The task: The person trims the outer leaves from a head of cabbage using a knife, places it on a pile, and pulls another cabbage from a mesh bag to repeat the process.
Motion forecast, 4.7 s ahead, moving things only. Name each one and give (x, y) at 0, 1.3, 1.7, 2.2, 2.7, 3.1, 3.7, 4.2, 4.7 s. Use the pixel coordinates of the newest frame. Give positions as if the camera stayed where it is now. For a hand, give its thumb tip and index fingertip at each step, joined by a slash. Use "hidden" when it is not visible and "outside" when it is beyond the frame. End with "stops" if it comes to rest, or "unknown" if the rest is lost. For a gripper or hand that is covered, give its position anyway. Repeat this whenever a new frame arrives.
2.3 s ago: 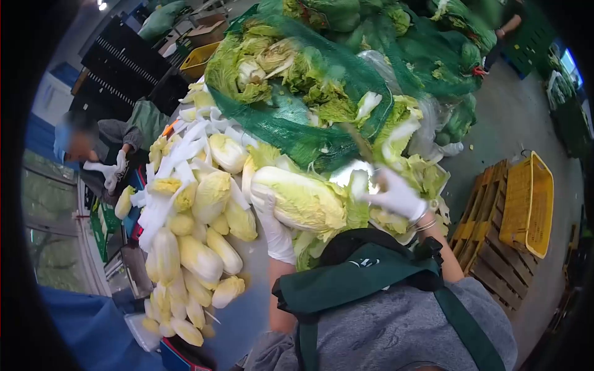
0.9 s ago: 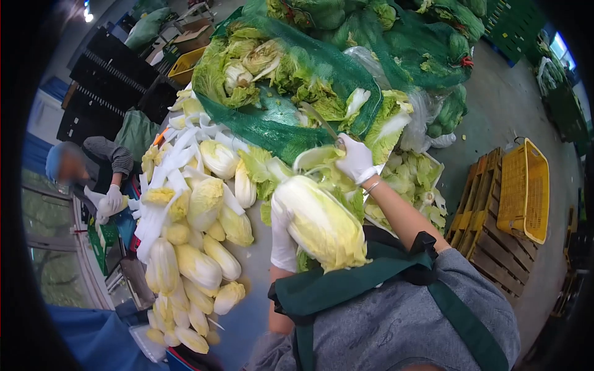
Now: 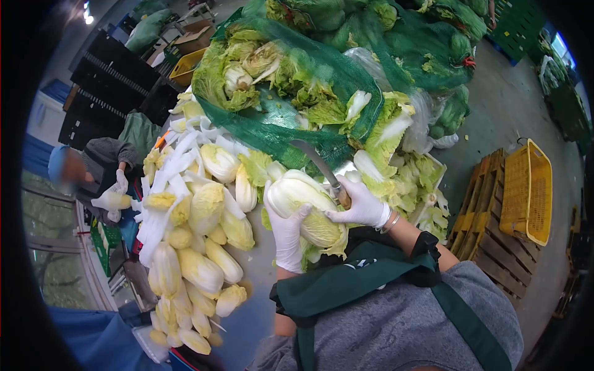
pale napa cabbage head: (306, 209) (291, 198) (298, 207) (289, 206) (290, 240) (282, 224) (271, 224) (271, 223) (286, 223)
curved knife with wooden handle: (324, 170) (335, 178) (322, 187) (321, 178) (386, 126) (343, 160) (306, 179) (299, 173) (305, 169)
left hand: (313, 205)/(275, 182) (250, 215)/(264, 174) (273, 205)/(265, 185) (282, 201)/(253, 186) (286, 243)/(283, 198) (273, 240)/(255, 191) (302, 234)/(240, 210) (303, 234)/(242, 210) (318, 232)/(258, 207)
right hand: (327, 218)/(329, 183) (334, 217)/(327, 196) (340, 230)/(337, 196) (326, 230)/(328, 189) (409, 178)/(400, 152) (353, 212)/(352, 181) (301, 240)/(296, 206) (293, 248)/(290, 201) (299, 246)/(301, 197)

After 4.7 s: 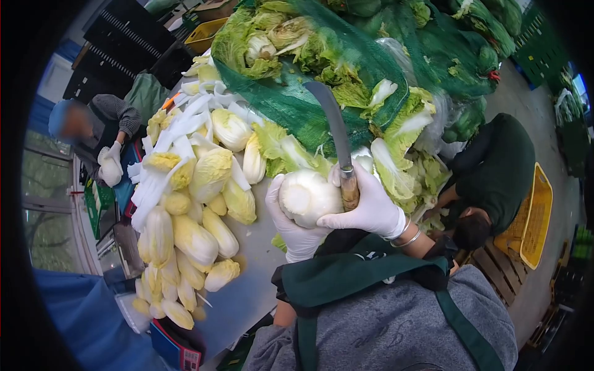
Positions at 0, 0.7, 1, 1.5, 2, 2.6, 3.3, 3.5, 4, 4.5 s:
pale napa cabbage head: (309, 198) (298, 197) (299, 197) (309, 200) (297, 192) (272, 182) (261, 194) (260, 201) (281, 188) (281, 191)
curved knife with wooden handle: (340, 142) (395, 113) (340, 141) (297, 177) (308, 162) (303, 142) (380, 101) (348, 120) (321, 164) (323, 157)
left hand: (342, 212)/(278, 177) (297, 216)/(261, 180) (263, 207)/(262, 179) (270, 176)/(282, 163) (253, 159)/(279, 151) (234, 179)/(243, 167) (227, 208)/(234, 188) (212, 220)/(224, 183) (242, 191)/(251, 168) (261, 185)/(244, 175)
right hand: (322, 225)/(329, 172) (373, 169)/(383, 149) (336, 198)/(333, 159) (330, 208)/(322, 187) (341, 195)/(335, 181) (301, 191)/(310, 157) (357, 144)/(363, 139) (341, 161)/(351, 141) (321, 224)/(314, 168) (330, 200)/(333, 182)

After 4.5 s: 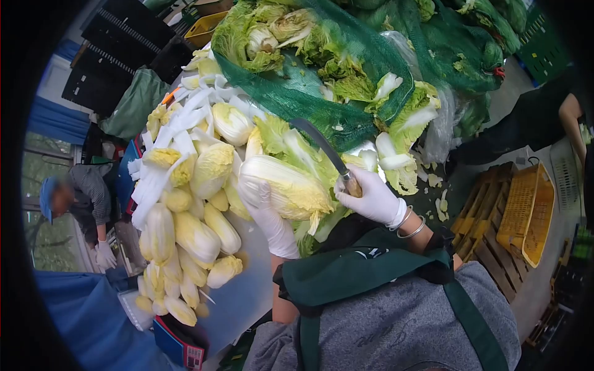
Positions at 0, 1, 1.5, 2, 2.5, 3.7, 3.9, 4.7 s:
pale napa cabbage head: (285, 188) (305, 197) (282, 205) (285, 185) (292, 197) (272, 185) (292, 173) (287, 178)
curved knife with wooden handle: (329, 153) (336, 151) (371, 120) (331, 149) (325, 154) (328, 149) (344, 134) (419, 114)
pale yellow cabbage leaf: hidden (319, 174) (353, 151) (364, 164) (364, 164) (364, 164) (364, 164) hidden
left hand: (265, 182)/(247, 171) (281, 175)/(279, 164) (250, 178)/(287, 161) (240, 184)/(257, 160) (258, 182)/(271, 169) (236, 182)/(262, 156) (245, 177)/(258, 155) (254, 176)/(241, 176)
right hand: (335, 198)/(339, 178) (363, 189)/(356, 162) (372, 151)/(376, 145) (322, 211)/(328, 182) (321, 214)/(320, 179) (327, 195)/(326, 172) (327, 188)/(329, 166) (372, 146)/(389, 144)

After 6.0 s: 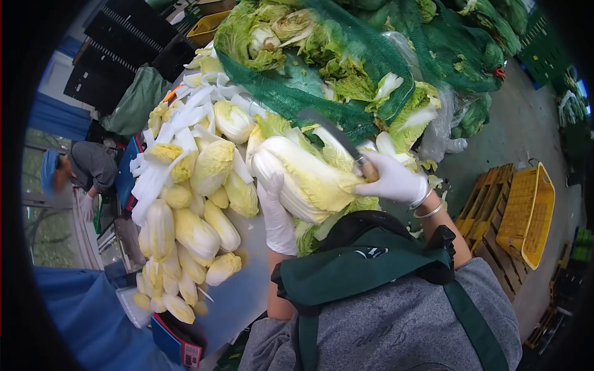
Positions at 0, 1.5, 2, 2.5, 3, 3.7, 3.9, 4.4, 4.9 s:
pale napa cabbage head: (299, 181) (288, 175) (292, 174) (306, 174) (302, 182) (315, 194) (315, 195) (310, 198) (315, 209)
curved knife with wooden handle: (341, 141) (325, 145) (326, 145) (346, 129) (325, 135) (328, 123) (323, 120) (301, 130) (299, 129)
broad yellow cabbage leaf: (325, 176) (333, 136) stops
left hand: (274, 174)/(272, 157) (265, 165)/(247, 155) (292, 164)/(253, 158) (303, 167)/(266, 157) (287, 168)/(268, 152) (302, 181)/(292, 161) (299, 182)/(295, 163) (297, 191)/(295, 165) (300, 192)/(308, 173)
right hand: (356, 189)/(363, 170) (327, 203)/(332, 167) (325, 203)/(335, 172) (363, 165)/(366, 149) (330, 195)/(331, 154) (333, 179)/(328, 154) (328, 175)/(319, 149) (323, 177)/(317, 154) (316, 168)/(311, 148)

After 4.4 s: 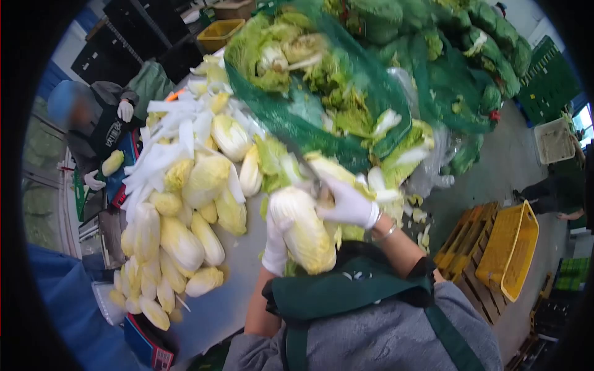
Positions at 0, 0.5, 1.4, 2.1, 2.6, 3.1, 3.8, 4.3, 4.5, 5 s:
pale napa cabbage head: (303, 228) (305, 238) (304, 227) (247, 210) (224, 209) (245, 206) (219, 215) (282, 246) (284, 246) (279, 223)
curved knife with wooden handle: (302, 162) (299, 160) (306, 173) (341, 146) (317, 148) (295, 174) (300, 193) (271, 154) (292, 139) (316, 188)
pale yellow cabbage leaf: hidden hidden hidden (321, 202) (310, 172) (325, 177) stops
left hand: (292, 220)/(290, 194) (293, 221)/(302, 202) (289, 225)/(286, 187) (208, 215)/(215, 183) (187, 218)/(185, 195) (209, 208)/(209, 187) (186, 224)/(184, 206) (254, 208)/(282, 198) (257, 211)/(293, 202) (242, 206)/(259, 182)
right hand: (318, 210)/(314, 187) (311, 200)/(309, 179) (326, 217)/(318, 192) (331, 191)/(338, 179) (311, 187)/(318, 166) (293, 216)/(292, 196) (292, 241)/(296, 214) (272, 208)/(282, 182) (281, 183)/(293, 173) (300, 245)/(309, 223)

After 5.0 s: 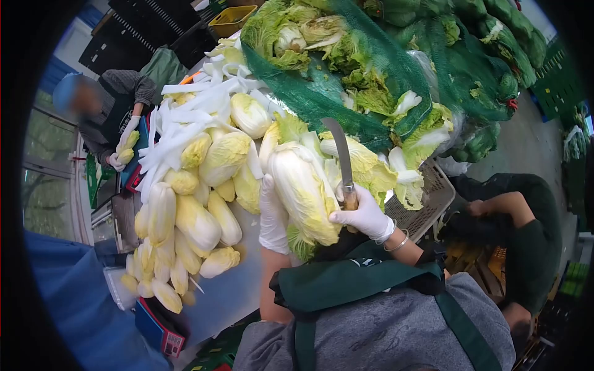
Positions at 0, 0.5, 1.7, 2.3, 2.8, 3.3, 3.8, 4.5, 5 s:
pale napa cabbage head: (303, 195) (329, 216) (320, 212) (304, 205) (291, 194) (268, 208) (260, 211) (287, 221) (267, 208)
curved knife with wooden handle: (343, 160) (312, 148) (315, 180) (357, 155) (343, 155) (363, 155) (323, 177) (366, 96) (361, 138)
left hand: (266, 176)/(283, 154) (327, 197)/(331, 185) (334, 208)/(318, 185) (321, 228)/(290, 176) (249, 187)/(273, 157) (232, 194)/(269, 164) (222, 209)/(248, 170) (276, 200)/(277, 181) (228, 196)/(255, 173)
right hand: (326, 217)/(334, 196) (328, 184)/(334, 163) (350, 182)/(355, 177) (366, 175)/(375, 167) (337, 194)/(322, 182) (346, 191)/(336, 183) (319, 229)/(314, 202) (365, 147)/(356, 141) (354, 169)/(356, 163)

